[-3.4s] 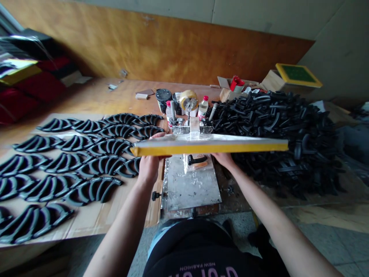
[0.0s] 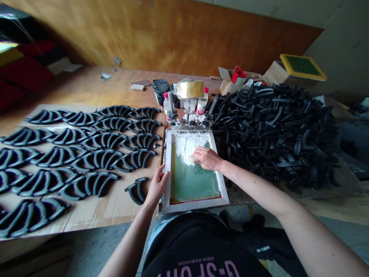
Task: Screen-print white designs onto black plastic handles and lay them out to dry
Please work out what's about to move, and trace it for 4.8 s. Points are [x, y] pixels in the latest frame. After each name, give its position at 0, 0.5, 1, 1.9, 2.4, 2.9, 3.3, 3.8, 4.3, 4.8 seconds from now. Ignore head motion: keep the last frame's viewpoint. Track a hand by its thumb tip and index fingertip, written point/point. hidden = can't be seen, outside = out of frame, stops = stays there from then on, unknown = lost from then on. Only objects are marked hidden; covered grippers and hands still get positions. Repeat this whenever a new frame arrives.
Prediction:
yellow-edged screen printing frame: [193, 169] [195, 170] [203, 128] [186, 132] [197, 129] [196, 169] [194, 169] [195, 169] [195, 173] [206, 133]
small ink squeegee: [195, 157] [196, 150] [198, 118] [198, 118] [198, 118] [198, 118] [193, 134] [195, 155] [193, 126] [194, 115]
black plastic handle: hidden hidden [195, 155] [125, 196] stops
black plastic handle: hidden hidden hidden [225, 163] [193, 155] hidden hidden hidden hidden [196, 154]
left hand: [169, 171]/[166, 165] [169, 171]/[165, 164] [153, 131]/[160, 129] [128, 200]/[126, 210] [142, 137]/[149, 145] [159, 154]/[166, 153] [169, 168]/[165, 161] [169, 168]/[165, 162] [166, 164]/[164, 158] [153, 130]/[161, 129]
right hand: [198, 158]/[196, 160] [193, 152]/[190, 150] [212, 144]/[211, 140] [225, 167]/[224, 161] [198, 157]/[193, 154] unknown

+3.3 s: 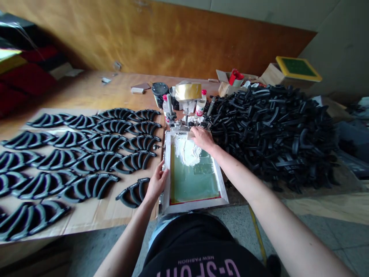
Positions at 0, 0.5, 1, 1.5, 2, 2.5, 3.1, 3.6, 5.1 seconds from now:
yellow-edged screen printing frame: [193, 169] [194, 170] [194, 173] [204, 133] [200, 131] stops
small ink squeegee: [191, 134] [194, 155] [192, 126] [193, 117] stops
black plastic handle: hidden hidden hidden [195, 155] [160, 182] [114, 207] [115, 201] [117, 197] [117, 197]
left hand: [169, 169]/[164, 162] [169, 169]/[165, 163] [166, 164]/[163, 158] [152, 130]/[160, 130] [161, 180]/[164, 187] [117, 207]/[119, 213] [119, 206]/[125, 210] [136, 207]/[138, 203] [137, 188]/[130, 187]
right hand: [192, 138]/[191, 133] [197, 157]/[195, 159] [194, 135]/[190, 121] [202, 155]/[201, 150] [168, 196]/[166, 188] [165, 195]/[160, 192] [160, 197]/[160, 203] [155, 201]/[148, 207] [205, 159]/[202, 156]

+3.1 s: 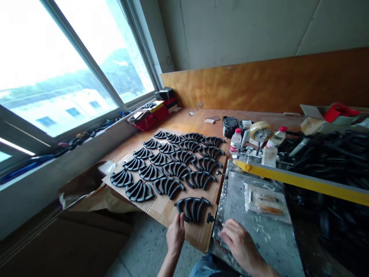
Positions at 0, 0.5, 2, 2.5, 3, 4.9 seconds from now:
yellow-edged screen printing frame: [300, 182] [300, 182] [300, 182] [300, 182] [291, 223] [304, 179]
black plastic handle: hidden hidden [273, 205] [256, 195] hidden [264, 200]
left hand: [181, 215]/[183, 222] [195, 227]/[196, 223] [200, 207]/[193, 202] [209, 195]/[203, 190] [236, 181]/[239, 188] [238, 162]/[238, 160]
right hand: [222, 231]/[220, 239] [217, 233]/[210, 235] [284, 214]/[279, 206] [255, 209]/[251, 193] [324, 191]/[315, 185] [292, 195]/[291, 190]

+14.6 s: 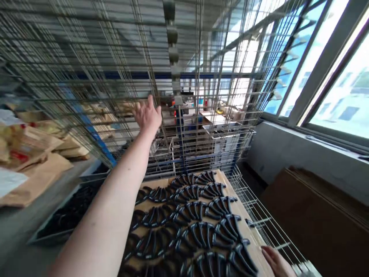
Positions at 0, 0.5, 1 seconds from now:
cardboard sheet with rows of handles: [187, 227] [182, 265] [182, 265]
hinged wire rack shelf: [179, 112] [195, 201] [197, 258]
left hand: [160, 106]/[148, 97] [152, 208]/[141, 203] outside
right hand: [260, 247]/[258, 250] outside outside

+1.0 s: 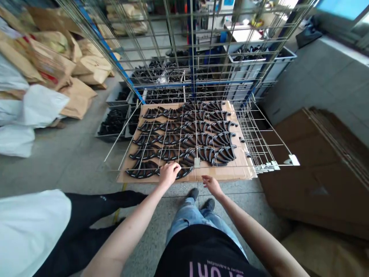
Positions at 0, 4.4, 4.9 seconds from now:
right hand: [204, 179]/[200, 177] outside unknown

